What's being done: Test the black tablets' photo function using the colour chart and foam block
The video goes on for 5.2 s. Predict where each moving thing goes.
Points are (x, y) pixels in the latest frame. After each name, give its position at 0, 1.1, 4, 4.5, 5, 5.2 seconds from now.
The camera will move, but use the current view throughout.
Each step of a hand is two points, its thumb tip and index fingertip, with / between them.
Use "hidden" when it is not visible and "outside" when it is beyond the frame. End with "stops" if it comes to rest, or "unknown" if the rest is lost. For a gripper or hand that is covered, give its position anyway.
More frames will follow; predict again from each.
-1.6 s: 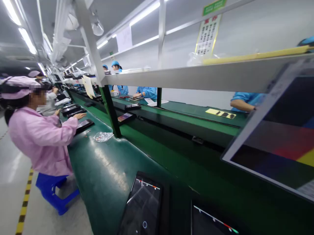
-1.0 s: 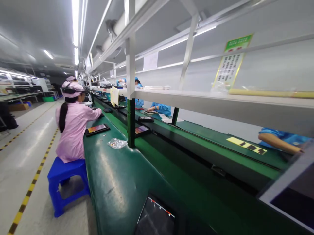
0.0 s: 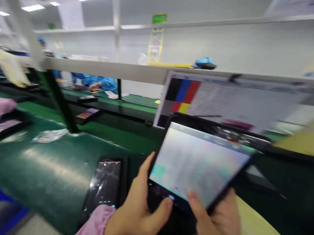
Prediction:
black tablet: (199, 166) (189, 168) (153, 199) stops
black tablet: (103, 189) (103, 189) (103, 182) (107, 183) stops
white foam block: hidden hidden (211, 221) (211, 221) (192, 186) (175, 164)
left hand: (168, 197)/(153, 156) (166, 204)/(153, 160) (85, 199)/(86, 175) (91, 200)/(91, 176) unknown
right hand: (189, 188)/(205, 173) (195, 195)/(205, 174) (159, 199)/(174, 177) outside/(226, 222) (189, 196)/(195, 180) (171, 172)/(176, 161)

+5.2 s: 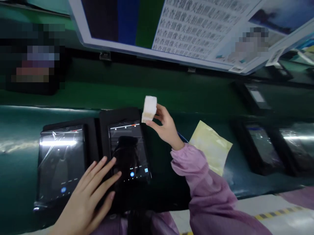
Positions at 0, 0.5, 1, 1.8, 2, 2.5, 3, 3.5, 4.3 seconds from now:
black tablet: (61, 166) (61, 166) (61, 166) (63, 160) (64, 158) (64, 157) stops
white foam block: (149, 109) (140, 111) (140, 111) (93, 111) (72, 109) (70, 111) stops
left hand: (107, 188)/(121, 172) (116, 182)/(130, 169) (123, 184)/(132, 173) (62, 181)/(30, 161) (62, 180)/(28, 161) (65, 180)/(29, 160) stops
right hand: (145, 122)/(150, 104) (138, 121)/(140, 105) (138, 121)/(139, 106) (97, 125)/(95, 102) (82, 122)/(70, 100) (80, 122)/(67, 103) (77, 124)/(68, 104) (74, 123)/(68, 105) (77, 124)/(68, 105)

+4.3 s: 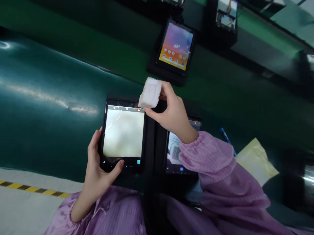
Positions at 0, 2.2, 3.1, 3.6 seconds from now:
black tablet: (124, 136) (127, 144) stops
white foam block: (150, 93) (244, 155) stops
left hand: (123, 158)/(98, 131) outside/(204, 226) (157, 188)/(172, 166) (157, 188)/(171, 165)
right hand: (145, 108)/(148, 84) (202, 143)/(188, 139) (207, 138)/(194, 133) (196, 135)/(186, 126)

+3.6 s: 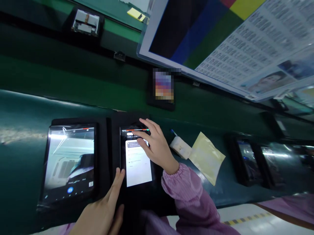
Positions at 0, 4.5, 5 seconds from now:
right hand: (137, 138)/(132, 132) (209, 166)/(207, 165) (204, 157)/(204, 158)

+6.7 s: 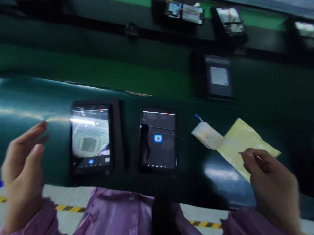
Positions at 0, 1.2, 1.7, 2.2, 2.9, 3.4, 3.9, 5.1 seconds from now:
blue pen: (199, 118) (199, 118) (204, 122) (220, 108) (128, 128) (75, 140) (91, 142) (91, 145)
small white sticker: (241, 153) (90, 144) stops
right hand: (235, 147)/(235, 150) (196, 122)/(202, 121) (206, 123)/(210, 120) (216, 110)/(216, 110) (159, 91)/(150, 135) (100, 109)/(75, 128) (82, 136)/(82, 136) (87, 140)/(86, 145)

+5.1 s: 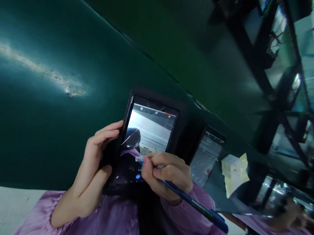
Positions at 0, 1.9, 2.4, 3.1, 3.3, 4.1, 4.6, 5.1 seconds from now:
blue pen: (182, 194) (188, 194) (188, 193) (188, 193) (191, 194) stops
right hand: (143, 159)/(158, 180) (146, 156)/(160, 178) (147, 156)/(161, 179) (147, 156)/(161, 179) (148, 156)/(161, 179) (148, 155)/(163, 176) stops

